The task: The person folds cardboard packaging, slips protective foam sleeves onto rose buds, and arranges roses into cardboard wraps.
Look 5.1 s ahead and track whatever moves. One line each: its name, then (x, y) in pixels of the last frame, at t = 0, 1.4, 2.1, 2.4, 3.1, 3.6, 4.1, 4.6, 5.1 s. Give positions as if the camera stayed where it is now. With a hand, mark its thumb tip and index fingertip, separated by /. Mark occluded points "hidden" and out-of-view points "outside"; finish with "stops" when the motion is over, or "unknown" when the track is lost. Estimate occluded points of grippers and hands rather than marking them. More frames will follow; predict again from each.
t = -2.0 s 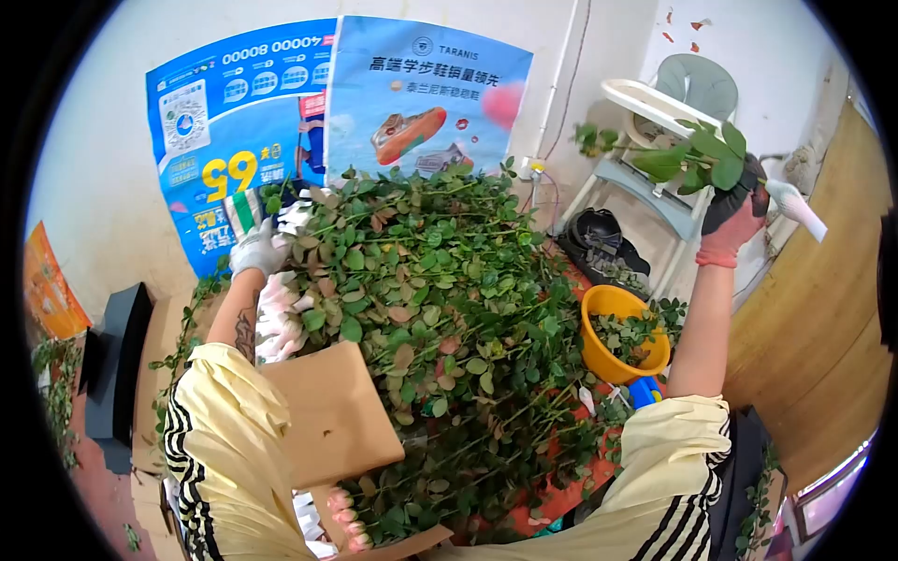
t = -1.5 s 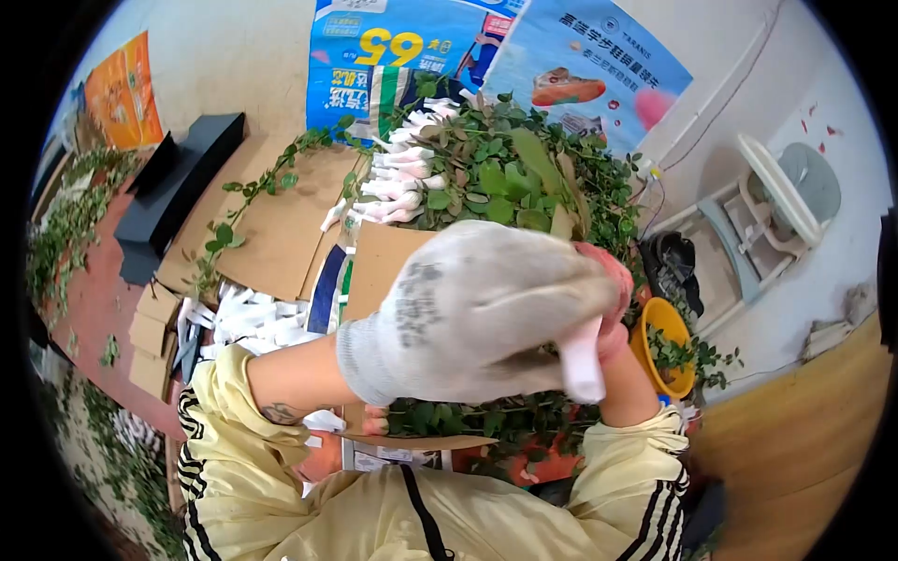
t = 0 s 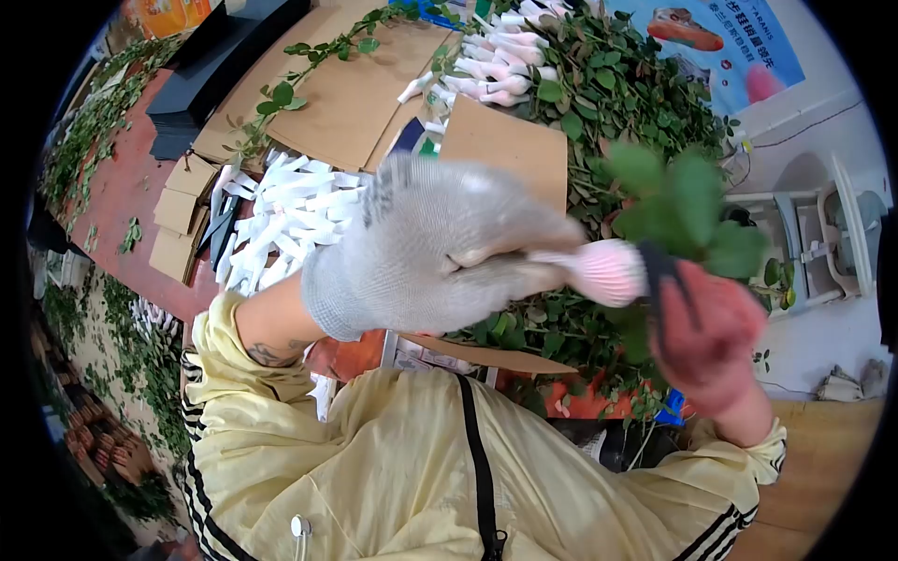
pink rose with leafy stem: (671, 231) (616, 260) (473, 258) (468, 255) (481, 256) (489, 249) hidden hidden hidden
large corrugated cardboard wrap: (508, 157) (508, 157) (508, 157) (508, 157) (508, 157) (528, 184) (449, 259) (413, 259) (411, 250)
left hand: (528, 269)/(558, 236) (571, 315)/(594, 274) (429, 328)/(437, 296) (437, 326)/(445, 284) (434, 291)/(448, 273) (433, 220)/(399, 126) (408, 355)/(420, 330) (220, 227)/(202, 221) (195, 207)/(170, 194)
right hand: (664, 307)/(662, 275) (620, 335)/(637, 279) (488, 294)/(471, 274) (480, 276)/(471, 262) (487, 289)/(484, 272) (579, 208)/(593, 175) (447, 319)/(432, 285) (437, 331)/(423, 304) (433, 332)/(418, 304)

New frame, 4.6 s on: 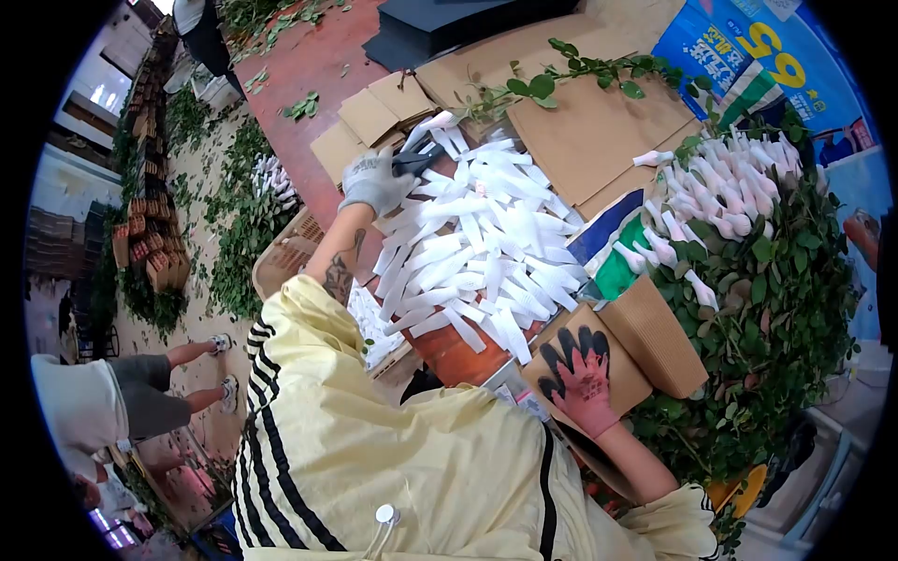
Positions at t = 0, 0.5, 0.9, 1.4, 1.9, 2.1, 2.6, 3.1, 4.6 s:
large corrugated cardboard wrap: (617, 358) (619, 359) (616, 365) (614, 366) (611, 370) (614, 367) (608, 367) (599, 357) (614, 356)
small cardboard insert: hidden (360, 107) (365, 101) (344, 86) (588, 261) (604, 341) (577, 349) (583, 367) (624, 390)
left hand: (415, 168)/(398, 149) (398, 131)/(376, 101) (389, 140)/(393, 108) (363, 98)/(355, 76) (548, 320)/(563, 257) (567, 391)/(586, 333) (577, 364)/(578, 327) (468, 251)/(477, 219) (542, 419)/(544, 410)
right hand: (552, 393)/(556, 363) (549, 392)/(554, 361) (549, 398)/(556, 367) (548, 398)/(555, 365) (545, 391)/(588, 335) (550, 394)/(605, 329) (552, 385)/(572, 345) (606, 363)/(614, 337) (592, 387)/(597, 398)

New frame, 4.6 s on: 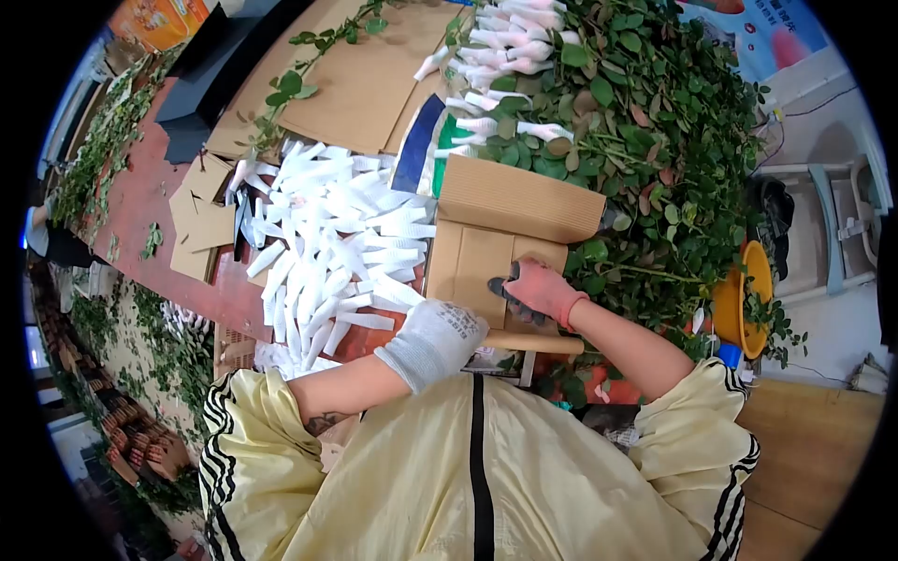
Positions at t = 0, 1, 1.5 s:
left hand: (465, 345)/(463, 336) (484, 355)/(467, 340) (464, 343)/(478, 314)
right hand: (498, 286)/(513, 292) (503, 297)/(514, 277) (590, 151)/(585, 134)

